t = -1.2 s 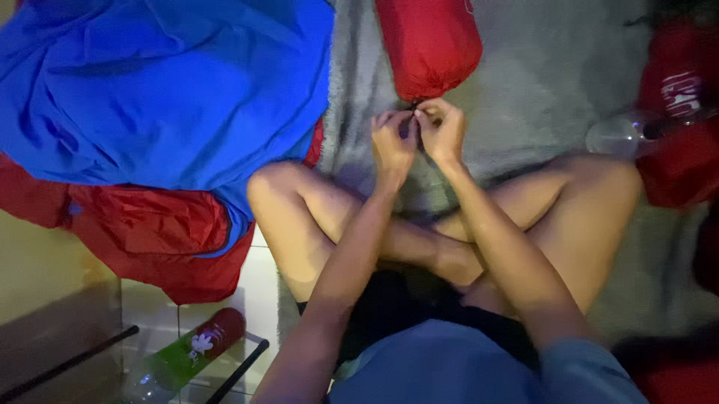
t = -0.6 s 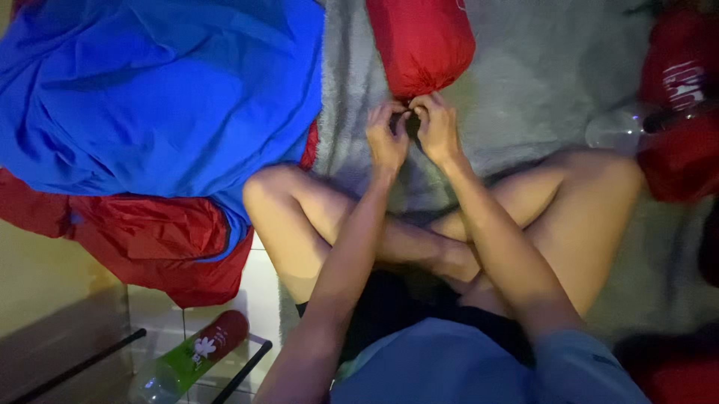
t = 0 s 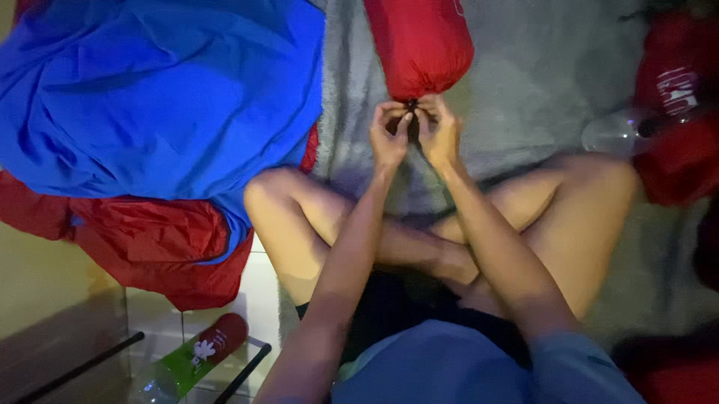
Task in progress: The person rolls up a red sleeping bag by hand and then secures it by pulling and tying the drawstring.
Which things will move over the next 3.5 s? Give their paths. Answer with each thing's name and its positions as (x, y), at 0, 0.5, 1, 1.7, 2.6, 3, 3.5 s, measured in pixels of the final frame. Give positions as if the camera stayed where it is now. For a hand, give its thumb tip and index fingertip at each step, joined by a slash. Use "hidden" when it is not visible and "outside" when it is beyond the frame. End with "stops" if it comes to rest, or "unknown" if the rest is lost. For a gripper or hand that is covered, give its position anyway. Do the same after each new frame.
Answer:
red sleeping bag in stuff sack: (418, 36) (417, 35) (418, 35) (415, 38) (415, 34) (414, 13) (468, 1)
left hand: (415, 106)/(404, 97) (414, 108)/(393, 84) (410, 116)/(400, 116) (421, 99)/(423, 121) (431, 92)/(435, 105) (406, 84)/(386, 90) (459, 92)/(436, 33)
right hand: (416, 108)/(415, 98) (411, 117)/(413, 111) (413, 111)/(415, 107) (416, 112)/(418, 108) (413, 130)/(417, 126) (432, 95)/(453, 82) (457, 52)/(517, 5)

